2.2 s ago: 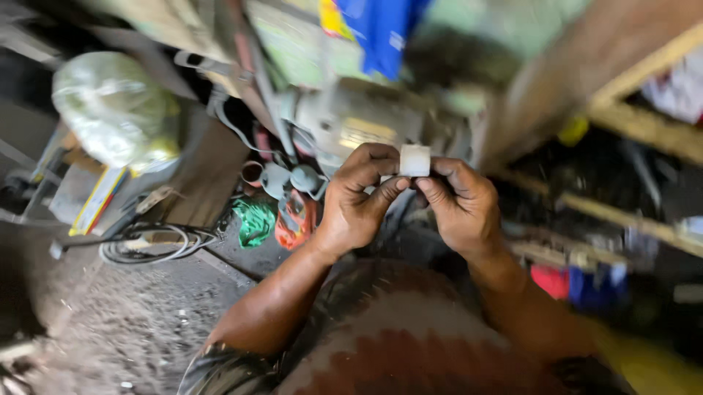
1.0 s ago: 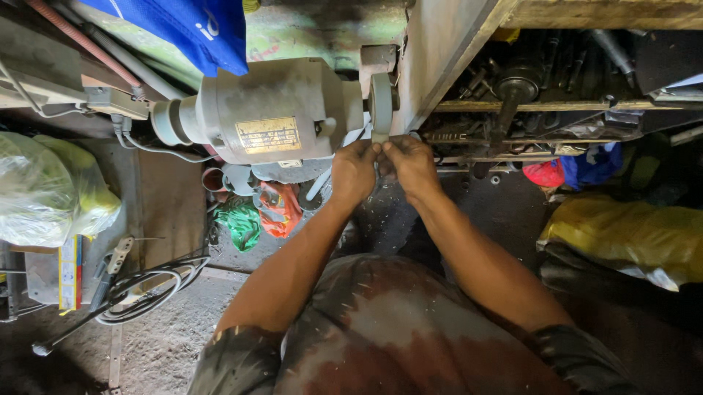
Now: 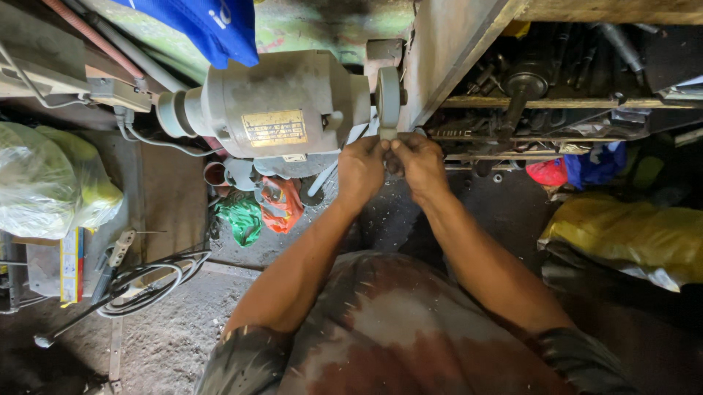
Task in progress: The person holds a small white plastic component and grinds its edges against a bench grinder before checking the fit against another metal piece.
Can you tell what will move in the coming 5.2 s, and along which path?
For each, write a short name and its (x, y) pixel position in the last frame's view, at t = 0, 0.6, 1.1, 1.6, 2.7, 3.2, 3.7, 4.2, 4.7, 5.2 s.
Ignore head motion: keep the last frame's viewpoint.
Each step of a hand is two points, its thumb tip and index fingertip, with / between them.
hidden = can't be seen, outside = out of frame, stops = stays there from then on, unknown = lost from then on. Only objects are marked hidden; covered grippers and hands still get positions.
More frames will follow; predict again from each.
right hand: (391, 142)/(389, 140) (387, 145)/(389, 140) (383, 141)/(385, 138) (386, 145)/(385, 142) (387, 144)/(387, 141) (393, 149)/(391, 148) (395, 157)/(393, 152) (388, 142)/(387, 141) (389, 144)/(387, 141) (397, 154)/(395, 148)

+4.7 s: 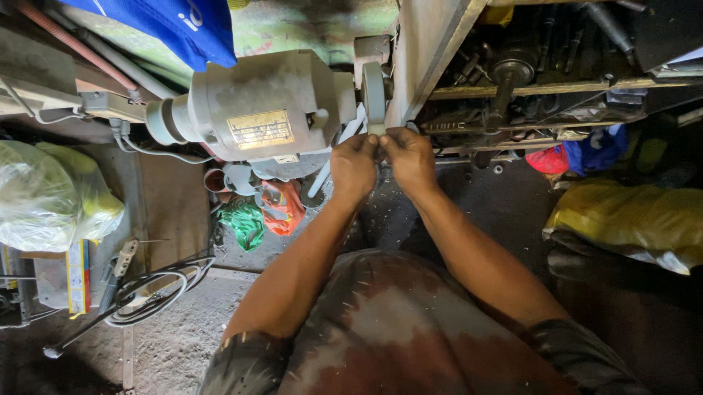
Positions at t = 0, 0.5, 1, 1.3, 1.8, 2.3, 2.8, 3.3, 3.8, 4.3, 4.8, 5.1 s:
small white plastic bushing: (376, 129) (380, 134) (357, 166) (329, 178) (367, 179) (376, 141) (373, 129) (373, 129) (373, 131) (377, 134) (382, 147) (378, 138)
left hand: (376, 136)/(377, 137) (377, 148)/(376, 136) (345, 175)/(341, 165) (322, 189)/(319, 190) (364, 202)/(353, 176) (377, 152)/(375, 145) (373, 136)/(374, 139) (374, 136)/(375, 139) (378, 140)/(380, 141) (379, 146)/(379, 140) (385, 158)/(382, 146) (381, 146)/(377, 143)
right hand: (379, 138)/(376, 135) (385, 147)/(382, 140) (360, 189)/(362, 179) (332, 201)/(334, 193) (375, 195)/(375, 187) (384, 150)/(379, 146) (378, 135)/(374, 133) (377, 133)/(375, 131) (378, 137)/(375, 134) (381, 144)/(377, 138) (392, 159)/(387, 151) (386, 148)/(380, 147)

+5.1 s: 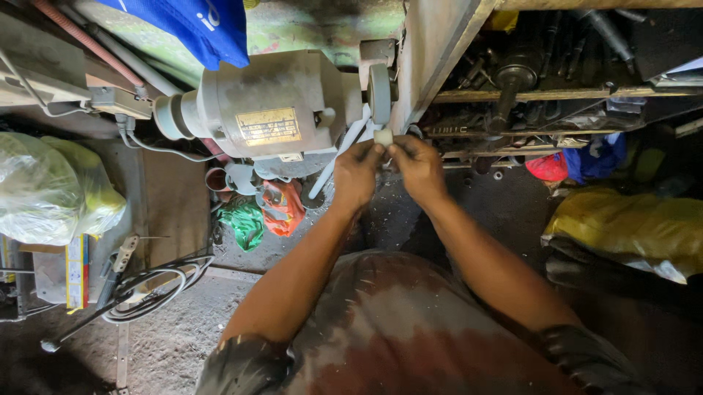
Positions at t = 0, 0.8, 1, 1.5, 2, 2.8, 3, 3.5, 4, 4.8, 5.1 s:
small white plastic bushing: (383, 137) (381, 131) (382, 131) (381, 151) (375, 162) (344, 171) (342, 185) (373, 163) (391, 147) (382, 131) (383, 133)
left hand: (387, 145)/(382, 142) (380, 135)/(378, 138) (381, 136)/(378, 137) (375, 157)/(379, 149) (369, 171)/(373, 163) (328, 177)/(336, 168) (327, 180)/(339, 172) (356, 182)/(345, 169) (389, 154)/(389, 153) (379, 137)/(380, 136) (378, 139)/(379, 136)
right hand: (391, 147)/(385, 145) (385, 139)/(381, 136) (386, 141)/(382, 138) (388, 165)/(384, 157) (378, 165)/(383, 153) (380, 181)/(381, 172) (366, 175)/(348, 167) (382, 170)/(387, 163) (391, 160)/(392, 151) (378, 140)/(380, 136) (379, 141)/(381, 138)

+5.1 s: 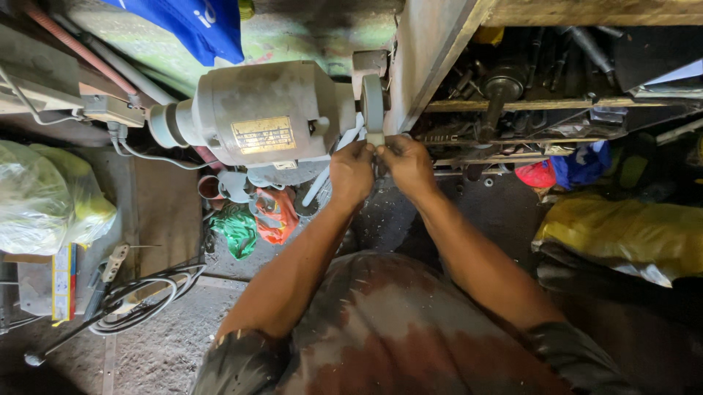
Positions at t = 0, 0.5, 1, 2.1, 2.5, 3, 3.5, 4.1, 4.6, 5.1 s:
small white plastic bushing: (376, 139) (376, 139) (374, 136) (366, 154) (375, 145) (373, 139) (376, 141) (381, 161) (326, 177) (113, 204)
left hand: (371, 145)/(372, 143) (371, 146)/(374, 145) (370, 142)/(373, 144) (367, 171)/(363, 159) (376, 151)/(373, 151) (371, 146)/(372, 146) (373, 149)/(374, 144) (376, 192)/(349, 168) (331, 216)/(300, 170) (147, 238)/(73, 194)
right hand: (372, 147)/(374, 145) (379, 150)/(379, 148) (377, 144)/(376, 142) (375, 166)/(372, 158) (372, 155)/(379, 151) (374, 146)/(375, 144) (377, 153)/(375, 146) (402, 163)/(393, 157) (357, 164)/(349, 177) (138, 226)/(124, 186)

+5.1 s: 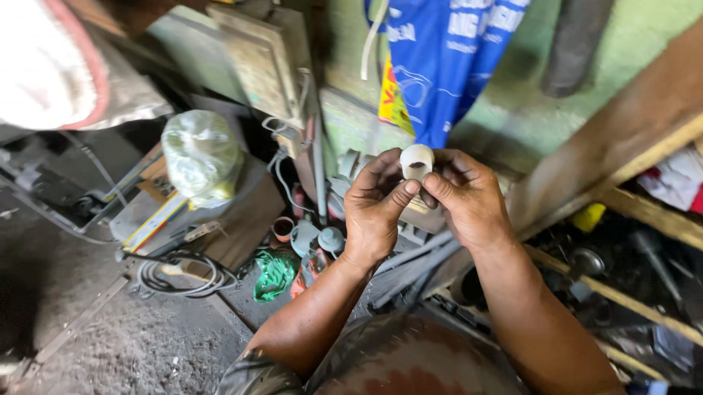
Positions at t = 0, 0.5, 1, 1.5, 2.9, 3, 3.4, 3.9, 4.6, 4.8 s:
small white plastic bushing: (416, 162) (372, 153) (366, 157) (407, 174) (477, 242) (477, 243) (475, 243) stops
left hand: (420, 184)/(398, 151) (372, 174)/(354, 144) (354, 165)/(361, 157) (398, 185)/(397, 176) (476, 244)/(473, 247) (475, 244)/(471, 247) stops
right hand: (424, 176)/(422, 159) (378, 163)/(379, 125) (385, 157)/(386, 133) (418, 199)/(429, 174) (475, 248)/(472, 246) (476, 248)/(474, 246) (473, 247)/(470, 247) stops

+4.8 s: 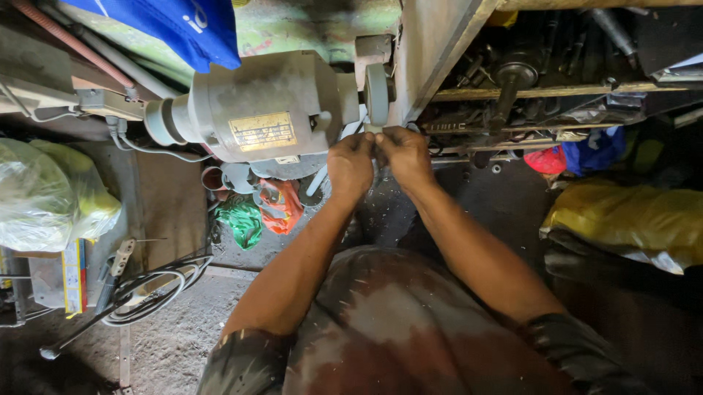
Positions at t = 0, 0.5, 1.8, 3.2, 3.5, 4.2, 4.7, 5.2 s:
small white plastic bushing: (373, 129) (376, 130) (382, 145) (377, 131) (375, 131) (382, 149) (312, 196) (282, 191)
left hand: (372, 133)/(372, 138) (373, 134)/(372, 138) (380, 159)/(376, 142) (382, 139)/(377, 137) (377, 138)/(373, 137) (385, 164)/(380, 151) (300, 196)/(316, 193) (260, 187)/(286, 186)
right hand: (374, 136)/(373, 135) (377, 137)/(376, 135) (389, 158)/(384, 150) (379, 139)/(376, 136) (378, 141)/(375, 140) (390, 159)/(384, 153) (322, 193)/(305, 169) (291, 196)/(287, 163)

